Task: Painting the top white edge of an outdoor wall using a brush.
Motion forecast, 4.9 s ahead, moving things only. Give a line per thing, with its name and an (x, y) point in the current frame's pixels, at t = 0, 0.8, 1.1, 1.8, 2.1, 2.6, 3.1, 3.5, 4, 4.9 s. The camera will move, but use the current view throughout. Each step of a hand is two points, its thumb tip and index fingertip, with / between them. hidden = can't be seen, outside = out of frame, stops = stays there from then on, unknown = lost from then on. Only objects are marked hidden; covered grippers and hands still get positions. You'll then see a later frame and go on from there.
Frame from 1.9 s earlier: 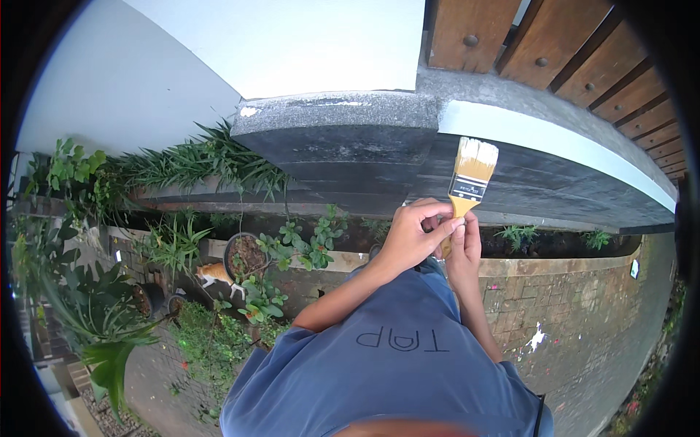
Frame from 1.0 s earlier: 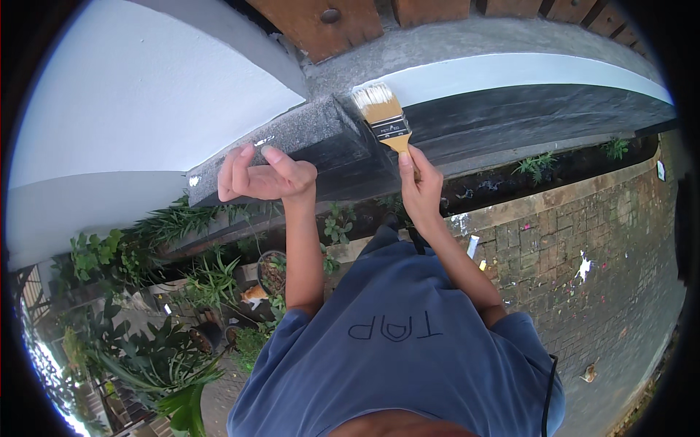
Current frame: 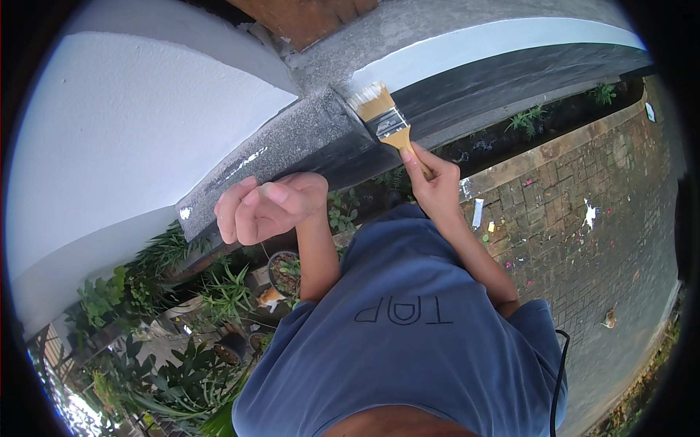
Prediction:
wooden-handled paintbrush: (388, 125) (399, 128) (391, 121) (391, 109) (391, 104) (394, 109) (392, 110) (392, 110) (423, 123) (401, 131)
left hand: (269, 188)/(252, 194) (263, 173)/(244, 181) (264, 173)/(245, 182) (269, 175)/(250, 184) stops
right hand: (403, 153)/(406, 142) (419, 159)/(416, 148) (413, 150)/(407, 142) (415, 144)/(409, 128) (416, 145)/(410, 125) (419, 151)/(416, 128) (413, 149)/(414, 125) (408, 145)/(411, 124) (447, 152)/(448, 131) (418, 160)/(420, 147)

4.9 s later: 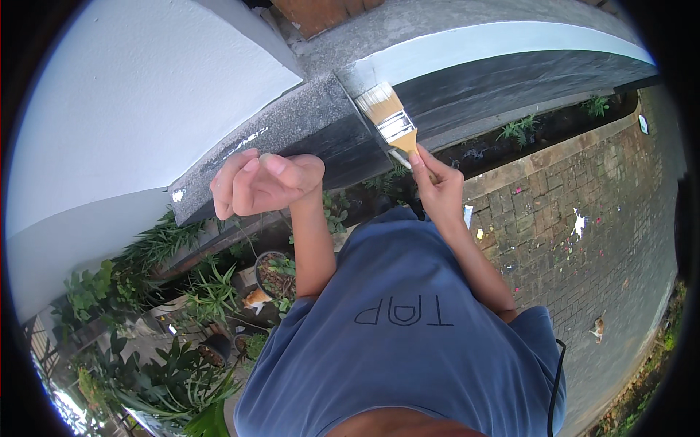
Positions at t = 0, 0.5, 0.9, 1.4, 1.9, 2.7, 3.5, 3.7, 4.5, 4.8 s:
wooden-handled paintbrush: (396, 128) (402, 107) (401, 112) (411, 107) (417, 127) (412, 134) (410, 128) (406, 109) (389, 115) (402, 119)
right hand: (411, 156)/(413, 145) (426, 139)/(423, 128) (425, 144)/(428, 128) (424, 143)/(431, 120) (425, 156)/(433, 133) (430, 155)/(430, 139) (421, 161)/(429, 140) (419, 146)/(430, 125) (404, 145)/(410, 128) (416, 149)/(425, 130)

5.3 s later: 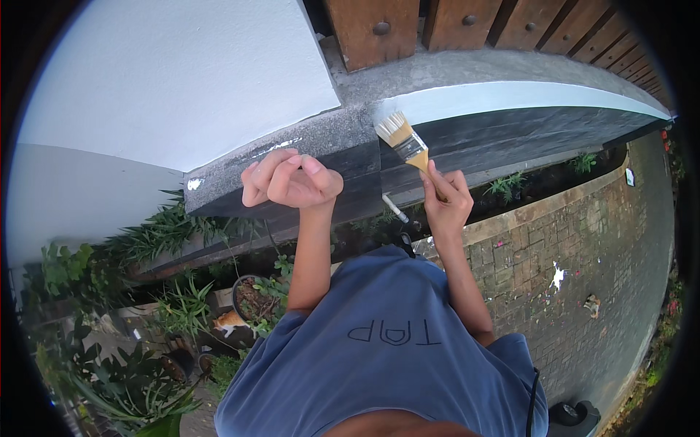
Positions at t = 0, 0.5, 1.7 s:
wooden-handled paintbrush: (410, 147) (413, 125) (413, 125)
right hand: (425, 175)/(431, 161) (447, 146)/(449, 134) (446, 143)/(449, 136)

